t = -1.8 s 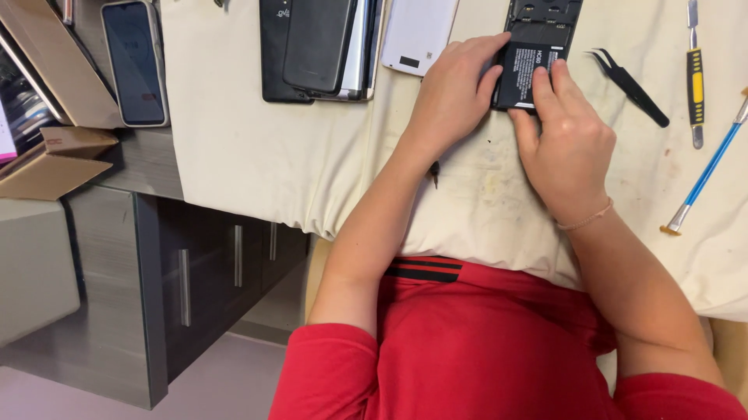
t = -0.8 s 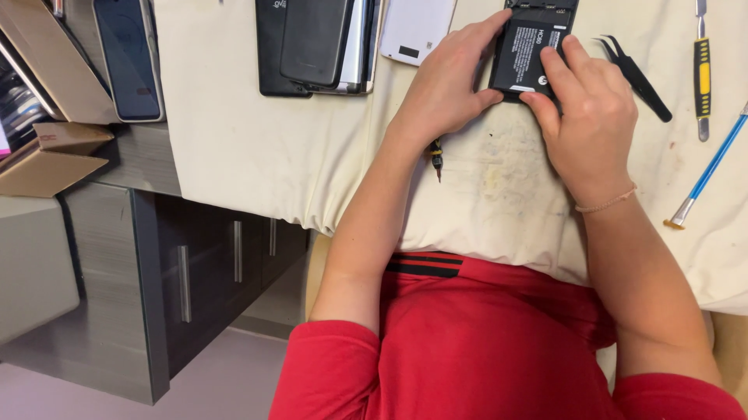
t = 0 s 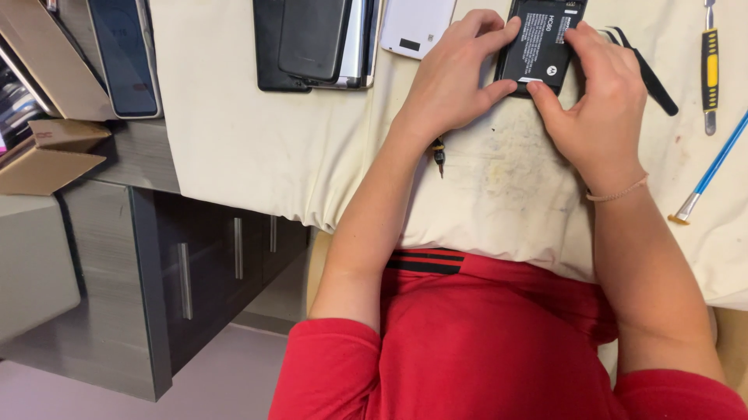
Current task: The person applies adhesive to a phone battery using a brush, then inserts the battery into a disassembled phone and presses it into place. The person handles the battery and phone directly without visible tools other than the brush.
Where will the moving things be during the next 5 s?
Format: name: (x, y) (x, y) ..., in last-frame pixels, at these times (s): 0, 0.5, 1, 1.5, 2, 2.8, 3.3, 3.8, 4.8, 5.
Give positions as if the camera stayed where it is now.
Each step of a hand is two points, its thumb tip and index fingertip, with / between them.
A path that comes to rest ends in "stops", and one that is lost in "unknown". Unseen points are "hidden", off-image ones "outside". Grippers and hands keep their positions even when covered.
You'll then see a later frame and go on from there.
black phone with open back: (541, 35) (544, 31) (569, 33) (569, 38) (576, 36) (568, 32) (529, 46) (506, 62) (537, 56) (531, 53)
black HC60 phone battery: (542, 44) (543, 40) (568, 49) (567, 55) (576, 46) (569, 38) (532, 62) (545, 61) (546, 63) (537, 63)
left hand: (512, 89)/(518, 24) (518, 62)/(510, 14) (543, 71)/(545, 8) (544, 73)/(555, 29) (542, 94)/(552, 7) (540, 71)/(540, 9) (499, 18)/(570, 32) (496, 18)/(559, 42) (509, 29)/(582, 49) (512, 23)/(577, 38)
right hand: (534, 82)/(567, 35) (539, 73)/(571, 37) (563, 77)/(624, 8) (583, 65)/(581, 41) (596, 53)/(591, 19) (566, 78)/(621, 13) (518, 101)/(562, 35) (544, 112)/(548, 60) (524, 102)/(616, 16) (519, 105)/(597, 16)

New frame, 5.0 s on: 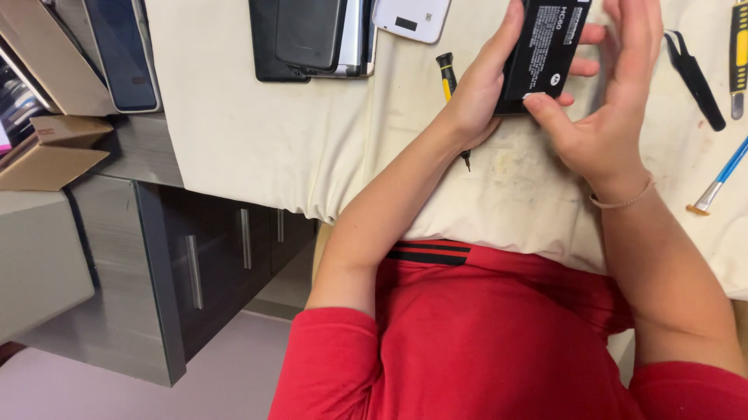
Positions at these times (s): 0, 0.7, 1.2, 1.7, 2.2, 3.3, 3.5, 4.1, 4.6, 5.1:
black phone with open back: (540, 37) (536, 50) (552, 53) (565, 66) (557, 64) (577, 52) (581, 52) (574, 59) (557, 65) (532, 54)
black HC60 phone battery: (547, 49) (572, 45) (588, 71) (569, 82) (555, 78) (567, 78) (574, 74) (567, 83) (549, 85) (550, 104)
left hand: (519, 6)/(591, 20) (533, 14)/(571, 37) (535, 11)/(586, 68) (542, 16)/(589, 100) (556, 40)/(594, 67) (566, 49)/(580, 38) (569, 63)/(587, 32) (567, 54)/(581, 46) (528, 23)/(585, 33) (500, 6)/(580, 36)
right hand: (526, 95)/outside (579, 86)/(582, 42) (518, 115)/(627, 24) (536, 90)/(598, 15) (523, 99)/(614, 31) (602, 52)/(601, 29) (615, 48)/(614, 29) (608, 46)/(612, 49) (572, 63)/(601, 34) (554, 95)/(605, 100)

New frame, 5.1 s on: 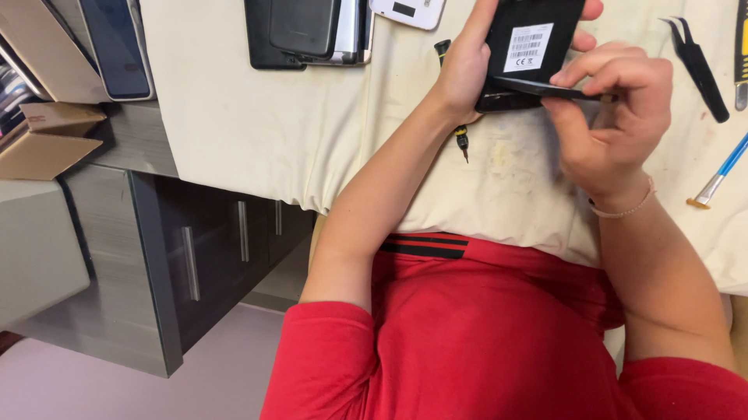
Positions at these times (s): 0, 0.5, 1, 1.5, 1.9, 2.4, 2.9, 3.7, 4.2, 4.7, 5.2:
black phone with open back: (532, 37) (532, 42) (538, 52) (549, 48) (546, 45) (547, 44) (567, 45) (563, 40) (570, 39) (576, 44) (570, 29)
black HC60 phone battery: (549, 89) (671, 51) (697, 63) (661, 40) (626, 49) (576, 48) (584, 41) (578, 39) (574, 39) (568, 60) (572, 25)
left hand: outside/(581, 19) outside/(591, 1) (521, 4)/(515, 42) (528, 37)/(521, 43) (530, 12)/(535, 33) (549, 20)/(566, 11) (549, 21)/(578, 12) (538, 14)/(562, 28) (550, 26)/(575, 11) (551, 18)/(561, 35) (561, 66)/outside
right hand: (554, 79)/(606, 83) (725, 17)/(696, 9) (731, 48)/(692, 3) (624, 75)/outside (578, 66)/outside (535, 62)/(589, 11) (557, 56)/(595, 0) (553, 68)/(601, 8) (539, 68)/(604, 2) (597, 45)/(610, 51) (592, 59)/outside

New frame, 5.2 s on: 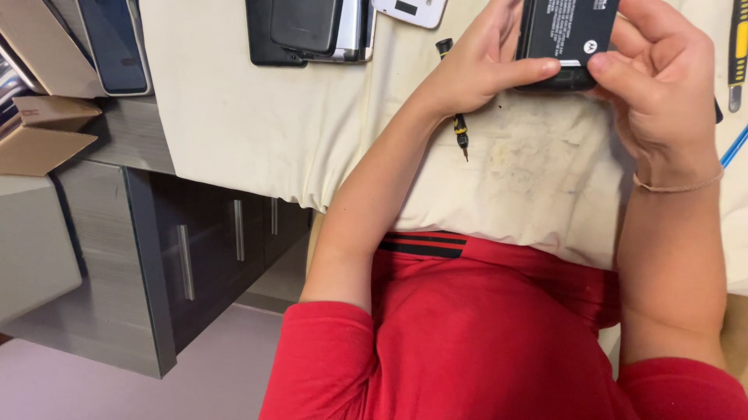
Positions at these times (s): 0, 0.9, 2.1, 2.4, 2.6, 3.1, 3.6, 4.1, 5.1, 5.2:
black phone with open back: (567, 29) (568, 19) (535, 45) (540, 48) (542, 52) (539, 56) (537, 56) (542, 50) (580, 36) (577, 37)
black HC60 phone battery: (569, 26) (569, 23) (532, 59) (552, 64) (553, 60) (544, 65) (534, 69) (538, 66) (565, 70) (564, 70)
left hand: (559, 65)/outside (558, 54)/(544, 33) outside/(567, 41) outside/(575, 63) outside/(587, 58) (538, 1)/(578, 71) (537, 4)/(578, 52) outside/(594, 29) (572, 39)/(579, 28) (571, 31)/(577, 26)
right hand: (589, 59)/outside (577, 60)/(578, 24) (510, 102)/(552, 54) (515, 95)/(579, 24) (510, 91)/(586, 2) (503, 104)/(566, 7) (556, 70)/(561, 14) (565, 50)/(540, 15) (602, 33)/(602, 30) (601, 29)/(600, 28)

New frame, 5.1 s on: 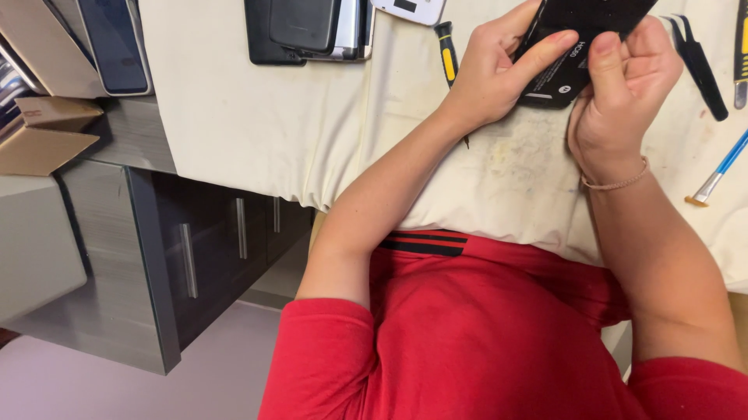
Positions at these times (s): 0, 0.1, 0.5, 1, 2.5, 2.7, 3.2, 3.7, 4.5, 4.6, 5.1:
black phone with open back: (579, 33) (576, 34) (579, 36) (576, 40) (570, 43) (573, 43) (569, 45) (558, 39) (583, 31) (579, 31) (585, 41)
black HC60 phone battery: (563, 68) (563, 67) (562, 71) (561, 73) (555, 78) (556, 80) (562, 88) (547, 94) (580, 54) (576, 58) (573, 74)
left hand: (571, 36)/(577, 25) (570, 29)/(576, 23) (557, 28)/(573, 23) (558, 29)/(577, 10) (545, 49)/(545, 47) (546, 55)/(554, 46) (538, 75)/(571, 12) (550, 77)/outside (578, 65)/outside (581, 55)/(581, 2) (576, 32)/(596, 12)
right hand: (601, 30)/(602, 26) (601, 26)/(600, 25) (604, 35)/outside (601, 31)/(606, 2) (578, 44)/outside (587, 56)/(611, 11) (619, 31)/(640, 23) (570, 46)/(569, 54) (546, 73)/(546, 80) (572, 69)/(591, 62) (617, 26)/outside

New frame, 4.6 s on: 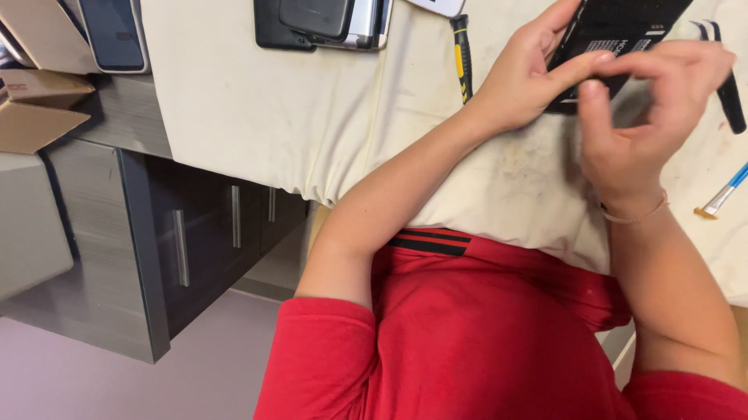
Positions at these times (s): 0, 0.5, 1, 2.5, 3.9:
black phone with open back: (608, 33) (618, 44) (612, 45) (597, 41) (553, 48)
black HC60 phone battery: (602, 61) (602, 78) (598, 73) (592, 57) (710, 49)
left hand: (609, 57)/(613, 2) (609, 34)/(631, 14) (605, 28)/(619, 8) outside/(600, 5) outside
right hand: (603, 73)/(624, 66) (658, 30)/(648, 0) (646, 19)/(645, 53) (623, 38)/outside outside

